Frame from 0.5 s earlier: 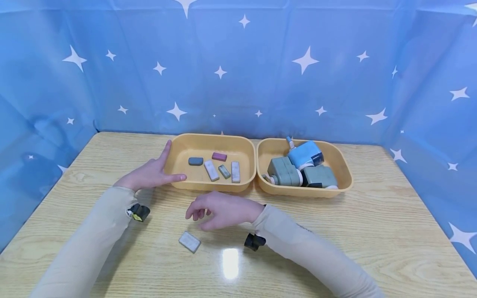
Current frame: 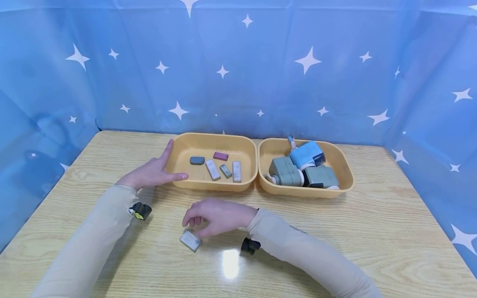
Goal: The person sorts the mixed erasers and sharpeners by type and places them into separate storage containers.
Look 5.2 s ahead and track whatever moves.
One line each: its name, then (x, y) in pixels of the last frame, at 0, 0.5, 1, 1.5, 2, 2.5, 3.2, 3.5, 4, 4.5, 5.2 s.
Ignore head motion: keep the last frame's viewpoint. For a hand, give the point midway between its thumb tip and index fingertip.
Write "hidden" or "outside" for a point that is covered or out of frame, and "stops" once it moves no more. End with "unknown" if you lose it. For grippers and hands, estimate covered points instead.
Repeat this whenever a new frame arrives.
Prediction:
light gray rectangular eraser: (190, 241) (190, 241) (191, 241) (191, 240) (191, 240) (193, 238) (197, 229) (200, 223) (204, 213) (208, 199) (210, 185)
right hand: (195, 232) (192, 239) (192, 246) (193, 246) (193, 246) (195, 243) (200, 233) (204, 228) (208, 217) (211, 203) (213, 189)

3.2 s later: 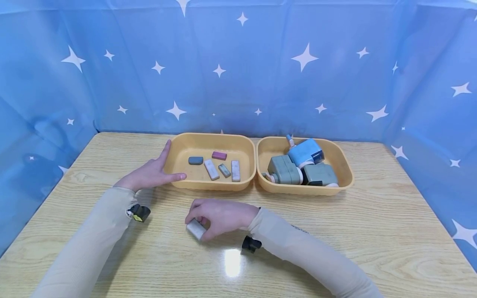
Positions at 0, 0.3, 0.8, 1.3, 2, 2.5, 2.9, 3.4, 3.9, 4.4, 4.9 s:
light gray rectangular eraser: (196, 229) (199, 223) (203, 213) (206, 199) (208, 185) (210, 173) (207, 170) (200, 163) hidden hidden hidden
right hand: (199, 233) (203, 228) (206, 217) (209, 203) (211, 189) (213, 176) (210, 172) (203, 165) (203, 167) (221, 176) (239, 179)

